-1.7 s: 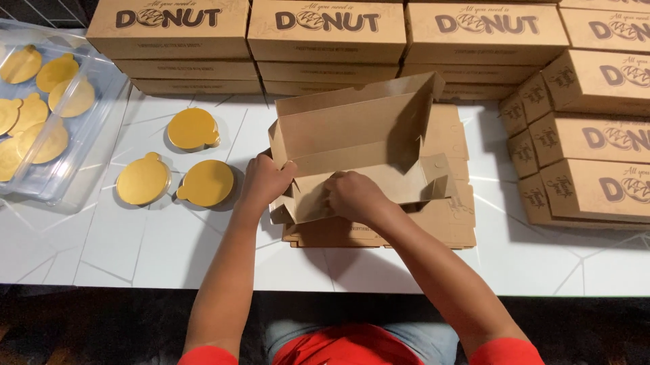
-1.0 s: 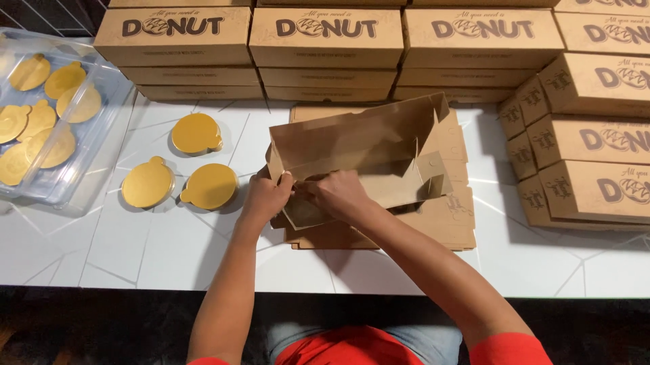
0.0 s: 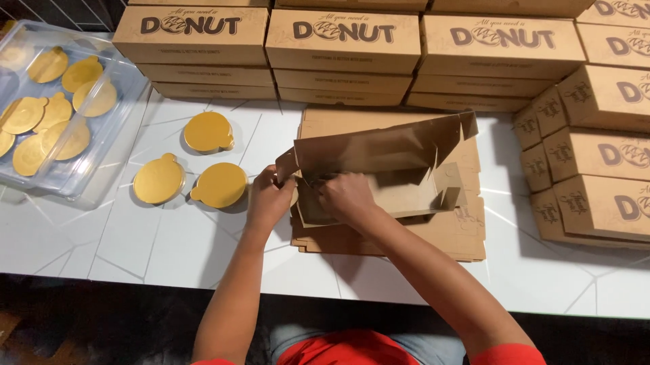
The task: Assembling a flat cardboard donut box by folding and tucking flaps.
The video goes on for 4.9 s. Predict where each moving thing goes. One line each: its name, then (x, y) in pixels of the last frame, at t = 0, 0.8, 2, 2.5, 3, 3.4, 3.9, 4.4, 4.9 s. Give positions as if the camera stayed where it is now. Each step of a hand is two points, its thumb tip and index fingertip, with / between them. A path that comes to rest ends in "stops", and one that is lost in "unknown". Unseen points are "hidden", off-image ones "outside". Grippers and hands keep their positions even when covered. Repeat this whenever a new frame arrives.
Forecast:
left hand: (287, 181)/(289, 175) (295, 180)/(289, 169) (298, 181)/(284, 167) (304, 178)/(287, 160) (301, 178)/(290, 161) (297, 177)/(299, 177) (301, 170)/(300, 175) (300, 181)/(302, 182) (302, 173)/(301, 186)
right hand: (326, 195)/(333, 197) (319, 193)/(314, 185) (318, 195)/(322, 196) (327, 201)/(323, 203) (336, 205)/(323, 194) (334, 211)/(311, 187) (312, 196)/(309, 198) (317, 193)/(320, 200) (319, 202)/(306, 186)

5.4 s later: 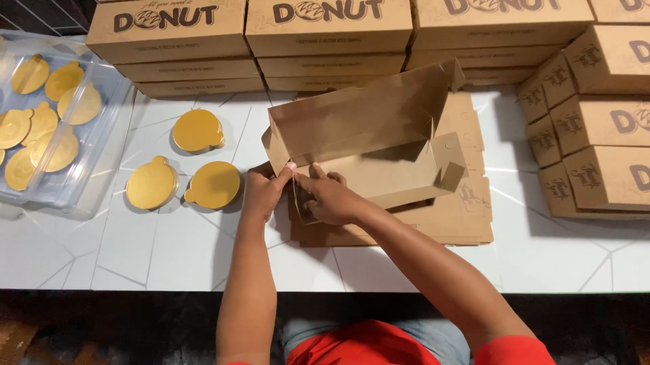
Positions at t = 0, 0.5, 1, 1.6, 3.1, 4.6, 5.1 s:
left hand: (297, 165)/(295, 168) (285, 169)/(285, 187) (284, 171)/(283, 192) (287, 169)/(283, 193) (291, 167)/(288, 170) (370, 193)/(372, 185) (443, 157)/(425, 160)
right hand: (310, 203)/(295, 183) (305, 200)/(304, 201) (302, 200)/(296, 173) (306, 204)/(294, 185) (361, 224)/(352, 190) (436, 154)/(436, 153) (431, 166)/(429, 161)

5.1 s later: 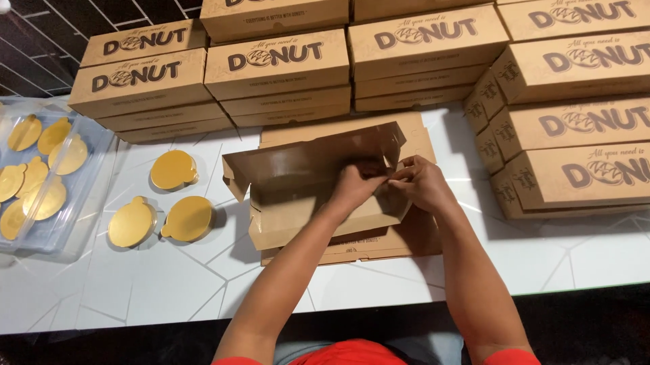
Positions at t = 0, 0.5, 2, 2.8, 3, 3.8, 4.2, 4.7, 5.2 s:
brown cardboard donut box: (321, 185) (322, 187) (331, 203) (332, 202) (332, 200) (330, 181) stops
left hand: (398, 174)/(386, 178) (376, 179)/(370, 188) (395, 181)/(391, 175) (391, 177)/(393, 177) (388, 174)/(390, 179) (390, 177)/(383, 177) (394, 171)/(386, 175) (390, 175)/(382, 176) (385, 176)/(383, 180)
right hand: (393, 183)/(392, 179) (404, 181)/(392, 168) (396, 162)/(406, 154) (397, 163)/(400, 168) (399, 166)/(401, 170) (410, 156)/(408, 168) (409, 174)/(407, 179) (411, 176)/(411, 179) (404, 177)/(410, 170)

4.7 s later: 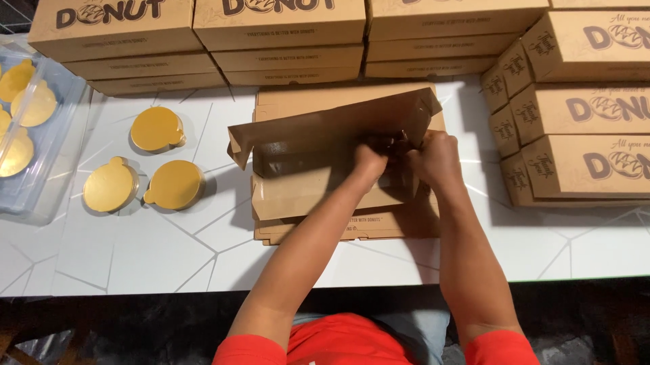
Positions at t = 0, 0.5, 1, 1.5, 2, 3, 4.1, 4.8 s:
brown cardboard donut box: (332, 155) (335, 157) (343, 156) (347, 158) (344, 166) (343, 169) (348, 163) (347, 161)
left hand: (396, 150)/(387, 151) (390, 151)/(387, 156) (388, 176)/(391, 167) (269, 166)/(240, 144) (273, 156)/(267, 148) (269, 153)/(269, 143) (270, 149)/(273, 147) (255, 180)/(254, 160)
right hand: (420, 154)/(421, 157) (414, 155)/(420, 147) (427, 158)/(432, 154) (434, 161)/(439, 154) (439, 162)/(439, 169) (409, 222)/(443, 172) (291, 196)/(301, 193) (293, 189)/(295, 187)

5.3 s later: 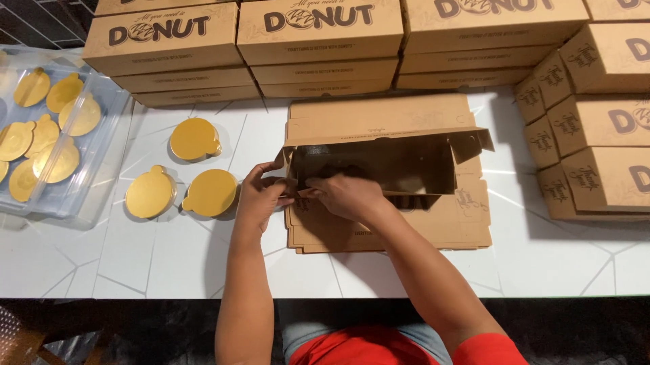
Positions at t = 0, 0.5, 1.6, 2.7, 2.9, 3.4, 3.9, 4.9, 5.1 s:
brown cardboard donut box: (376, 167) (374, 166) (375, 166) (390, 152) (384, 153) (373, 163) (367, 163) stops
left hand: (288, 185)/(282, 166) (289, 183)/(276, 164) (294, 184)/(283, 171) (311, 183)/(294, 163) (309, 178)/(289, 154) (284, 175)/(273, 154) (279, 177)/(277, 175) (285, 173)/(277, 175) (283, 173)/(278, 175)
right hand: (317, 190)/(312, 190) (313, 190)/(309, 191) (317, 193)/(313, 191) (338, 187)/(342, 193) (338, 186)/(341, 197) (356, 194)/(360, 193) (350, 194)/(354, 193) (349, 194)/(355, 198) (349, 190)/(359, 200)

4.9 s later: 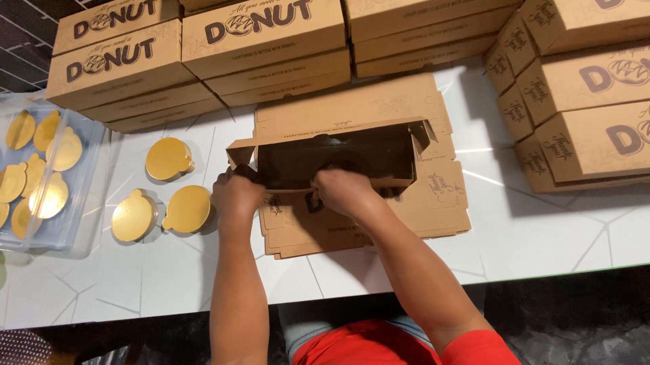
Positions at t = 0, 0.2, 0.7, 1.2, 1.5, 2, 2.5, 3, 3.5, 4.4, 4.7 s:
brown cardboard donut box: (333, 159) (333, 160) (332, 161) (330, 161) (331, 162) (320, 164) (330, 171) (331, 173) (332, 175) (335, 183) (333, 186)
left hand: (254, 183)/(248, 185) (251, 183)/(248, 186) (245, 176)/(244, 177) (254, 178)/(249, 164) (255, 191)/(250, 175) (249, 201)/(241, 199) (308, 213)/(307, 210) (304, 213)/(298, 214) (283, 214)/(281, 219) (265, 221)/(264, 217) (284, 218)/(283, 217)
right hand: (322, 194)/(328, 197) (320, 191)/(332, 199) (320, 194)/(323, 197) (323, 192)/(327, 198) (318, 195)/(324, 200) (372, 194)/(375, 194) (384, 195)/(379, 198) (379, 195)/(383, 202) (398, 191)/(397, 185) (407, 190)/(407, 192) (399, 190)/(405, 195)

